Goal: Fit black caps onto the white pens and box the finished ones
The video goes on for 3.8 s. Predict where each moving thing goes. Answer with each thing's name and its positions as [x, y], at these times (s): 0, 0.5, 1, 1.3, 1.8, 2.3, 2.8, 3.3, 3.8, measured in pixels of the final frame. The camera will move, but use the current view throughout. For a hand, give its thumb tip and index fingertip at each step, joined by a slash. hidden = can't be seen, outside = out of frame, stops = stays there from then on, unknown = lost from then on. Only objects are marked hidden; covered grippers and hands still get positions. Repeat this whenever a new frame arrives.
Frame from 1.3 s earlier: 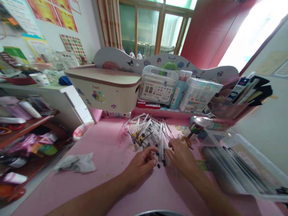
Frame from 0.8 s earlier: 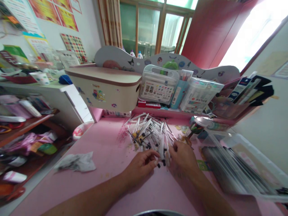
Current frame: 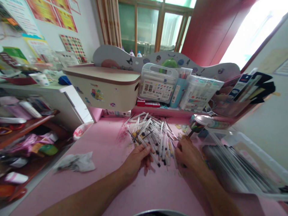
thin black pen refill: [175, 146] [176, 144] [164, 158] [165, 157] [162, 157] [167, 167] hidden hidden hidden
left hand: [152, 147]/[152, 152] [151, 145]/[152, 151] [145, 140]/[147, 144] [145, 139]/[147, 144] [147, 141]/[147, 144] [150, 146]/[153, 150] [145, 143]/[149, 145] [146, 143]/[149, 144] [148, 143]/[151, 144]
right hand: [179, 147]/[178, 150] [180, 151]/[181, 153] [178, 167]/[174, 161] [177, 167]/[174, 160] [172, 168]/[170, 162] [166, 160]/[166, 158] [176, 147]/[176, 149] [187, 164]/[183, 163] [163, 151]/[164, 150]

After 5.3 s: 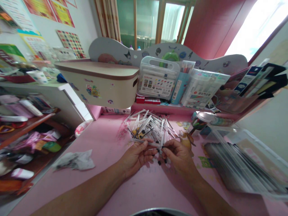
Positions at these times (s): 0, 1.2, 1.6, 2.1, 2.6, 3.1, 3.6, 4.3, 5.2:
white pen: [149, 144] [148, 145] [148, 145] [148, 145] [148, 146] [148, 145] [140, 140] [139, 148] [145, 149]
left hand: [148, 142]/[151, 142] [150, 143]/[152, 144] [150, 144]/[152, 144] [151, 145]/[153, 144] [151, 145]/[153, 144] [151, 145]/[153, 145] [146, 139]/[149, 145] [141, 137]/[146, 143] [151, 146]/[154, 145]
right hand: [160, 148]/[164, 149] [163, 146]/[166, 156] stops

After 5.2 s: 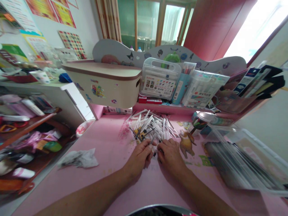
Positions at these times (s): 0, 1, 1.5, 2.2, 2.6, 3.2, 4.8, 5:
white pen: [148, 148] [155, 149] [160, 149] [161, 150] [161, 150] [162, 148] [234, 146] hidden
left hand: [153, 144]/[156, 144] [158, 152]/[161, 150] [161, 154]/[166, 152] [162, 155]/[171, 153] [163, 155]/[171, 155] [162, 154]/[168, 153] [150, 142]/[148, 137] [149, 142]/[147, 137]
right hand: [159, 151]/[158, 152] [171, 139]/[168, 140] [167, 144]/[164, 147] [166, 144]/[165, 150] [165, 144]/[166, 150] [167, 143]/[167, 147] [232, 146]/[226, 141] [228, 135]/[222, 131]

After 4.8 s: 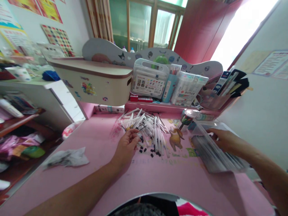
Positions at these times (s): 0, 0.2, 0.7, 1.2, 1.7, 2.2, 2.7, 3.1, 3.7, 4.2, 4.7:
white pen: hidden hidden hidden [144, 143] [142, 143] [143, 145] [142, 143] [140, 140] [138, 137] [142, 138] [142, 138]
thin black pen refill: hidden hidden hidden hidden hidden [164, 148] [166, 144] [158, 143] [156, 143] hidden hidden
left hand: [141, 138]/[139, 133] [140, 137]/[139, 133] [142, 137]/[140, 137] [150, 144]/[149, 139] [146, 139]/[145, 145] [146, 140]/[145, 146] [149, 142]/[146, 145] [139, 135]/[141, 137] [136, 133]/[138, 134] [138, 135]/[141, 135] [138, 135]/[141, 135]
right hand: [212, 138]/[208, 134] [206, 127]/[203, 124] [154, 145]/[158, 148] [157, 146]/[159, 152] [169, 153]/[166, 157] [165, 154]/[165, 157] [171, 147]/[171, 149] [174, 149]/[175, 149] [170, 150]/[172, 148] [156, 143]/[156, 145] [158, 151]/[156, 154]

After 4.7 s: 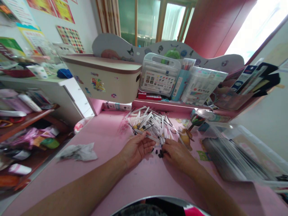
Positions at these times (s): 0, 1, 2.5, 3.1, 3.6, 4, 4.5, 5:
white pen: [150, 137] [150, 137] [150, 138] [151, 138] [151, 139] [143, 141] [143, 139] [144, 143]
left hand: [146, 134]/[148, 134] [150, 136]/[151, 135] [152, 138]/[152, 136] [152, 139]/[152, 136] [152, 137]/[153, 137] [143, 132]/[146, 137] [145, 132]/[149, 137] [147, 135]/[150, 139]
right hand: [166, 152]/[164, 155] [161, 143]/[165, 143] [164, 141]/[164, 143] [164, 141]/[165, 145] [169, 136]/[168, 142] unknown

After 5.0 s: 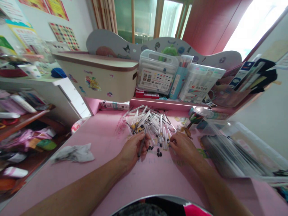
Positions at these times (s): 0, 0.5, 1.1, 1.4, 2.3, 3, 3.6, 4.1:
white pen: [143, 143] [148, 144] [161, 147] [161, 145] [160, 146] [159, 146] [165, 137] [163, 152]
left hand: [145, 135]/[149, 138] [153, 141]/[155, 144] [160, 151]/[160, 157] [160, 149]/[160, 155] [159, 150]/[159, 156] [160, 152]/[162, 156] [156, 143]/[156, 147] [159, 152]/[162, 154]
right hand: [172, 141]/[171, 146] [171, 138]/[170, 140] [166, 137]/[168, 135] [168, 136]/[169, 135] [164, 139]/[163, 145] [162, 139]/[163, 145] [169, 134]/[168, 134] [170, 153]/[168, 158]

